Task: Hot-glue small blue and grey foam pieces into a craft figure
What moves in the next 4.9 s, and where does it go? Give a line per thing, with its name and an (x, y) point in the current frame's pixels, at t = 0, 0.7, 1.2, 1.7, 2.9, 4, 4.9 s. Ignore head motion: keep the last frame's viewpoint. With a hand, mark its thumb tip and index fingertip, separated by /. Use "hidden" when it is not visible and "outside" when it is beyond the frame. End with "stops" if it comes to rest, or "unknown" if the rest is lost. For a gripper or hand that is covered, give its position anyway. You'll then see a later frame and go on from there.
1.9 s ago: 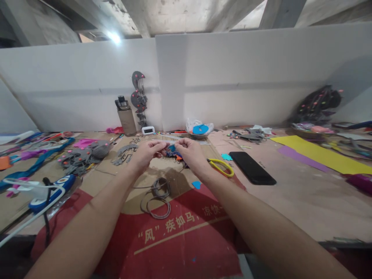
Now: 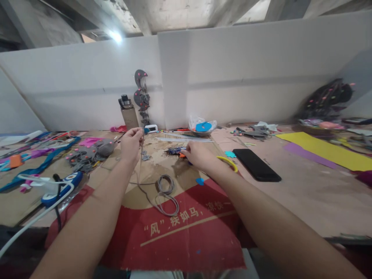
small blue foam craft piece: (145, 131) (153, 135) (154, 136) (155, 137) (153, 136) (162, 137) (169, 141)
blue hot glue gun: (177, 152) (184, 129) (174, 137) (174, 137) (175, 137) (177, 151) (172, 152)
left hand: (144, 131)/(143, 130) (152, 135)/(150, 138) (153, 136)/(150, 139) (155, 136)/(153, 139) (152, 135)/(151, 138) (159, 137)/(159, 136) (166, 140)/(166, 141)
right hand: (181, 150)/(185, 152) (183, 145)/(183, 134) (173, 149)/(171, 141) (172, 149)/(171, 138) (173, 149)/(173, 138) (182, 147)/(188, 149) (172, 142)/(174, 145)

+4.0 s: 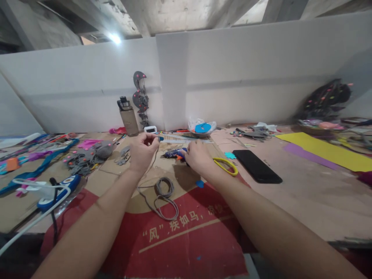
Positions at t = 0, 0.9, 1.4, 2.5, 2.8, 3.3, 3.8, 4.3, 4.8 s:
small blue foam craft piece: (161, 139) (168, 143) (169, 145) (174, 151) (173, 152) (168, 146) (136, 136) (136, 133) (152, 136)
blue hot glue gun: (177, 153) (171, 155) (171, 155) (171, 155) (171, 155) (171, 155) (171, 155) (171, 155) (182, 137)
left hand: (158, 139)/(158, 138) (165, 142)/(165, 143) (166, 144)/(166, 145) (175, 149)/(176, 149) (174, 151)/(174, 153) (167, 145)/(167, 147) (135, 134)/(133, 135) (134, 132)/(133, 132) (152, 136)/(150, 139)
right hand: (181, 149)/(187, 151) (172, 144)/(174, 147) (173, 143)/(175, 145) (177, 147)/(175, 149) (176, 149)/(173, 150) (174, 148)/(172, 143) (165, 153)/(161, 157) (178, 146)/(180, 151) (184, 150)/(187, 142)

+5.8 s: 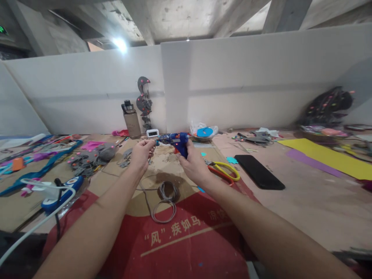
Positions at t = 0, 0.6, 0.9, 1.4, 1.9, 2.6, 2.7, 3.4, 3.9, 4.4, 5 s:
small blue foam craft piece: (157, 143) (157, 143) (156, 142) (156, 142) (158, 143) (157, 143) (156, 143) (158, 143) (161, 140) (172, 146) (173, 149)
blue hot glue gun: (178, 142) (177, 141) (177, 142) (178, 141) (178, 142) (178, 142) (178, 142) (178, 142) (179, 156) (178, 160) (178, 160)
left hand: (158, 141)/(153, 146) (157, 141)/(154, 145) (156, 141)/(153, 144) (157, 141)/(154, 145) (158, 142)/(154, 145) (158, 142)/(154, 144) (158, 141)/(154, 144) (158, 142)/(154, 144) (160, 140)/(159, 142) (168, 146)/(169, 148) (171, 148)/(171, 150)
right hand: (178, 153)/(177, 140) (179, 153)/(177, 140) (179, 153)/(178, 139) (179, 154)/(178, 141) (179, 153)/(178, 140) (180, 153)/(178, 141) (179, 153)/(177, 141) (179, 154)/(177, 142) (184, 161)/(185, 160) (175, 148)/(178, 145) (178, 147)/(177, 147)

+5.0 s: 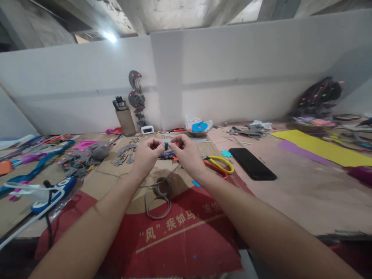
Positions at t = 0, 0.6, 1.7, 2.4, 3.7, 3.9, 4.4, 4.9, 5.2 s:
small blue foam craft piece: (166, 146) (170, 148) (131, 138) (142, 132) (150, 137) (151, 137) (150, 136) (149, 136) (152, 136)
blue hot glue gun: (169, 156) (169, 156) (169, 156) (173, 156) (169, 137) (170, 136) (169, 137) (170, 135) (176, 143)
coiled grey cord: (160, 191) (160, 191) (165, 184) (161, 193) stops
left hand: (164, 144)/(164, 147) (169, 146)/(171, 145) (129, 136)/(127, 136) (140, 131)/(138, 131) (149, 136)/(145, 140) (150, 136)/(146, 140) (150, 136)/(147, 139) (147, 136)/(144, 139) (150, 136)/(149, 138)
right hand: (170, 143)/(170, 144) (174, 147)/(174, 150) (171, 138)/(165, 141) (178, 157)/(181, 157) (171, 149)/(168, 137) (171, 148)/(168, 137) (172, 149)/(169, 135) (172, 149)/(171, 135) (176, 153)/(178, 150)

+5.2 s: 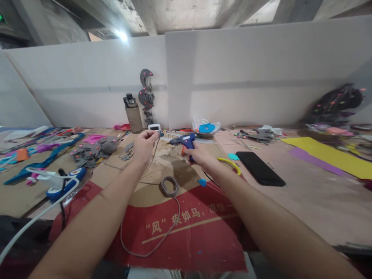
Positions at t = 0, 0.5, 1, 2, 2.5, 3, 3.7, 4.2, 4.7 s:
small blue foam craft piece: (161, 133) (173, 142) (175, 142) (178, 145) (179, 148) (175, 145) (176, 144) (176, 144) (180, 144)
blue hot glue gun: (185, 141) (178, 153) stops
left hand: (159, 133)/(158, 135) (171, 142)/(174, 142) (172, 143)/(174, 143) (176, 144)/(175, 145) (180, 149)/(181, 148) (175, 144)/(175, 146) (175, 142)/(175, 145) (177, 142)/(176, 145) (181, 144)/(181, 145)
right hand: (183, 152)/(186, 148) (177, 142)/(182, 139) (179, 144)/(180, 146) (180, 142)/(179, 145) (182, 145)/(181, 147) (180, 146)/(179, 144) (179, 144)/(181, 149) (179, 142)/(180, 149) (181, 142)/(182, 145)

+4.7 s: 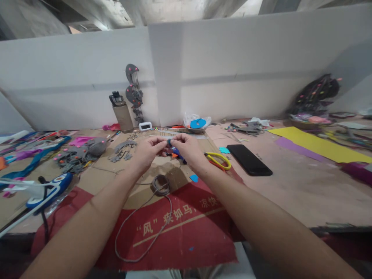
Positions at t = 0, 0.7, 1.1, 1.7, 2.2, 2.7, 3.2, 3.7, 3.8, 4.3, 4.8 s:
small blue foam craft piece: (169, 143) (165, 142) (164, 141) (140, 129) (147, 132) stops
blue hot glue gun: (172, 151) (172, 151) (172, 151) (171, 151) (178, 130) (171, 131) (170, 132) (171, 131) (170, 131) (172, 131) (175, 139)
left hand: (170, 143)/(170, 143) (165, 139)/(163, 141) (163, 138)/(161, 140) (138, 130)/(137, 131) (146, 132)/(145, 134) stops
right hand: (170, 141)/(172, 143) (168, 143)/(169, 139) (169, 142)/(167, 144) (178, 151)/(181, 151) (180, 144)/(181, 137) (171, 144)/(169, 137) (171, 144)/(169, 131) (171, 144)/(169, 130) (171, 144)/(168, 132) (172, 143)/(170, 128) (175, 150)/(175, 146)

